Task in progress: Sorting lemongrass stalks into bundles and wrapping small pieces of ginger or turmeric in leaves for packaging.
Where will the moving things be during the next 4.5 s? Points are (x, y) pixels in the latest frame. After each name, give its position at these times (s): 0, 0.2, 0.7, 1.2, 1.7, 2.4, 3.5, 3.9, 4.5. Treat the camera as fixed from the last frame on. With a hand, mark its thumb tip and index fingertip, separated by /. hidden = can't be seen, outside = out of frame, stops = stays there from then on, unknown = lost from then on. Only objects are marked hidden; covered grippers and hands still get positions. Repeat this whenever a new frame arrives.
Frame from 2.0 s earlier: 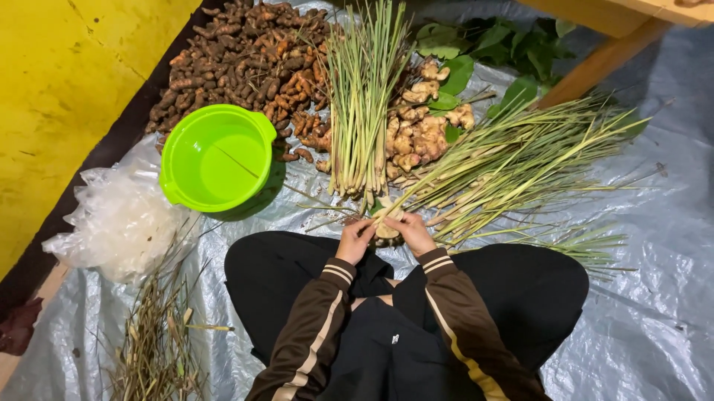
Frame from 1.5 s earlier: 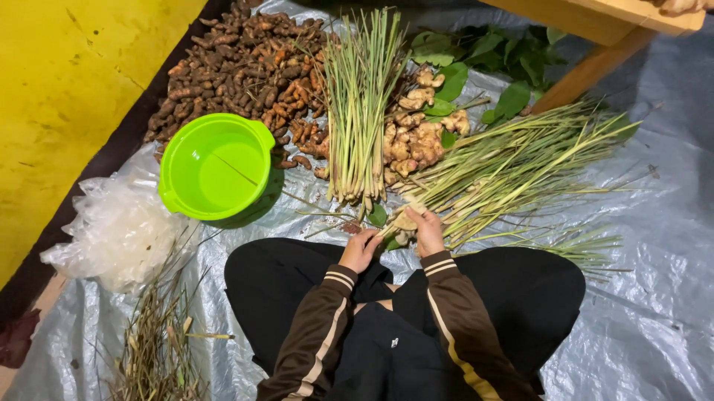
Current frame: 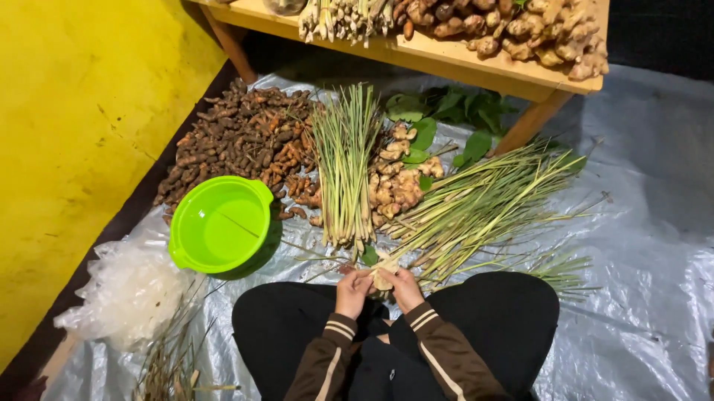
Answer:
lemongrass stalk: (435, 227) (432, 225) (419, 214) (407, 211) (415, 223) (427, 216) (403, 187) (422, 199) (410, 196)
crumpled beige cloth: (384, 276) (389, 269) (386, 264) (380, 268) (389, 260) (416, 230) (377, 260) (398, 241) (385, 252)
left hand: (370, 277)/(369, 270) (377, 276)/(377, 266) (372, 271)/(370, 262) (375, 275)/(369, 265) (373, 281)/(369, 275) (364, 273)/(362, 270) (367, 269)/(377, 274) (373, 274)/(379, 283) (373, 270)/(378, 266)
right hand: (381, 271)/(381, 264) (390, 260)/(388, 256) (380, 260)/(380, 255) (373, 264)/(374, 262) (387, 251)/(386, 249) (414, 224)/(415, 218) (368, 257)/(371, 255) (391, 233)/(394, 232) (376, 250)/(381, 248)

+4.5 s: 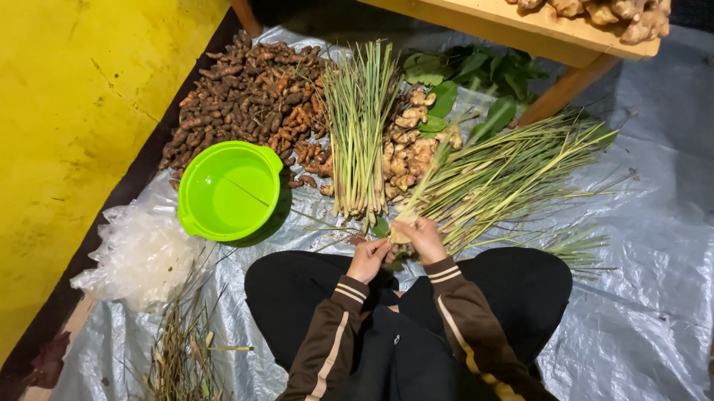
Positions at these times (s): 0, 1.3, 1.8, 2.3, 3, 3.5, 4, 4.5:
lemongrass stalk: (433, 168) (425, 155) (378, 146) (357, 148) (358, 120) (357, 127) hidden hidden
crumpled beige cloth: (403, 227) (394, 234) (387, 247) (385, 242) (406, 232) (450, 228) (468, 229) (462, 231)
left hand: (389, 244)/(394, 240) (389, 244)/(384, 242) (385, 224)/(385, 219) (373, 213)/(376, 208) (374, 189)/(376, 190) (369, 178)/(361, 176) (408, 209)/(407, 202) (430, 255)/(428, 252)
right hand: (394, 225)/(399, 222) (386, 231)/(387, 233) (384, 247)/(384, 247) (384, 234)/(384, 235) (399, 218)/(405, 219) (457, 207)/(461, 210) (501, 215)/(490, 216) (494, 220)/(482, 223)

